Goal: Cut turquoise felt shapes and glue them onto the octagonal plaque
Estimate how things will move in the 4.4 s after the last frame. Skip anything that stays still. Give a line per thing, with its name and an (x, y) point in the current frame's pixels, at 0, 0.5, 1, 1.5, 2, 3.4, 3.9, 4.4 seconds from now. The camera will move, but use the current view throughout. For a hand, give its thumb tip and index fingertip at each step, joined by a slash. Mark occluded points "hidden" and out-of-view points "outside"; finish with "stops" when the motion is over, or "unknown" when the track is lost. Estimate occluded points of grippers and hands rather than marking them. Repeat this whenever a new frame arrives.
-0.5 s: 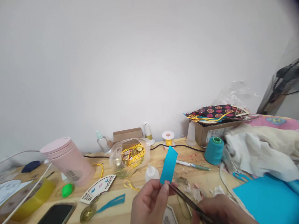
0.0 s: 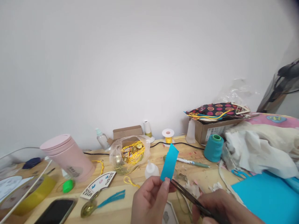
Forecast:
small turquoise felt strip: (170, 162) (184, 173) (184, 172) (183, 170) (185, 173) (188, 180) (181, 168) (180, 167)
black scissors: hidden (205, 208) (201, 207) (200, 205) (202, 206) (204, 209) (196, 203) (196, 201)
left hand: (173, 177)/(172, 185) (183, 187)/(182, 198) (182, 188)/(182, 201) (184, 185)/(184, 198) (183, 188)/(183, 200) (186, 192)/(184, 211) (183, 182)/(184, 201) (183, 182)/(183, 198)

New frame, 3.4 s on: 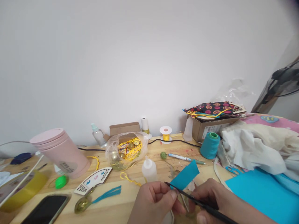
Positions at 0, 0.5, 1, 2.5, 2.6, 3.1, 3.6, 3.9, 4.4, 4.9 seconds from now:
small turquoise felt strip: (185, 175) (179, 164) (178, 163) (187, 180) (186, 178) (175, 170) (190, 202) (192, 196) (196, 187) (192, 183)
black scissors: (200, 203) (193, 197) (192, 196) hidden (200, 202) (227, 203) (201, 195) (200, 195) (208, 190) (204, 185)
left hand: (183, 187)/(180, 205) (180, 178)/(180, 196) (180, 177)/(180, 193) (180, 192)/(176, 202) (179, 192)/(175, 201) (174, 182)/(171, 196) (187, 196)/(195, 207) (190, 201)/(201, 208) (191, 193)/(191, 195) (194, 183)/(191, 190)
right hand: outside/(197, 222) (192, 209)/(200, 218) (191, 206)/(199, 218) unknown

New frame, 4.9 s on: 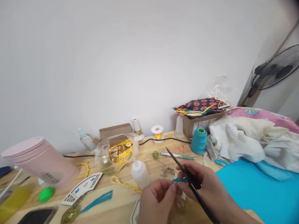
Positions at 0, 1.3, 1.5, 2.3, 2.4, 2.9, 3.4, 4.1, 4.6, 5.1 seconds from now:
small turquoise felt strip: (180, 180) (172, 172) (177, 176) (182, 169) (182, 168) (182, 170) (178, 176) (183, 184) (182, 187) (182, 190)
black scissors: (191, 181) (193, 192) (193, 195) (188, 185) (188, 185) (189, 185) (194, 191) (204, 199) (207, 205) (208, 208)
left hand: (181, 181)/(179, 187) (163, 175)/(162, 178) (168, 174)/(167, 178) (171, 168)/(172, 171) (171, 168)/(172, 171) (171, 169)/(173, 174) (171, 174)/(173, 180) (174, 186)/(175, 191) (175, 191)/(175, 197) (176, 196)/(177, 202)

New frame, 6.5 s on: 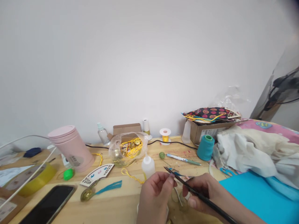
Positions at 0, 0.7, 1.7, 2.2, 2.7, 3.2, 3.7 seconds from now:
small turquoise felt strip: (182, 176) (178, 181) (182, 175) (183, 175) (184, 174) (185, 175) (186, 173)
black scissors: (199, 195) (201, 198) (194, 193) (194, 192) (195, 191) stops
left hand: (175, 175)/(176, 181) (174, 181)/(174, 189) (175, 172)/(175, 178) (176, 172)/(175, 178) (178, 172)/(178, 177) (178, 173)/(178, 179) (180, 171)/(181, 180)
right hand: (186, 203)/(189, 205) (190, 211)/(189, 209) (184, 199)/(189, 206) (186, 203)/(191, 206) (185, 197)/(182, 202) (187, 202)/(187, 203) (191, 202)/(182, 200)

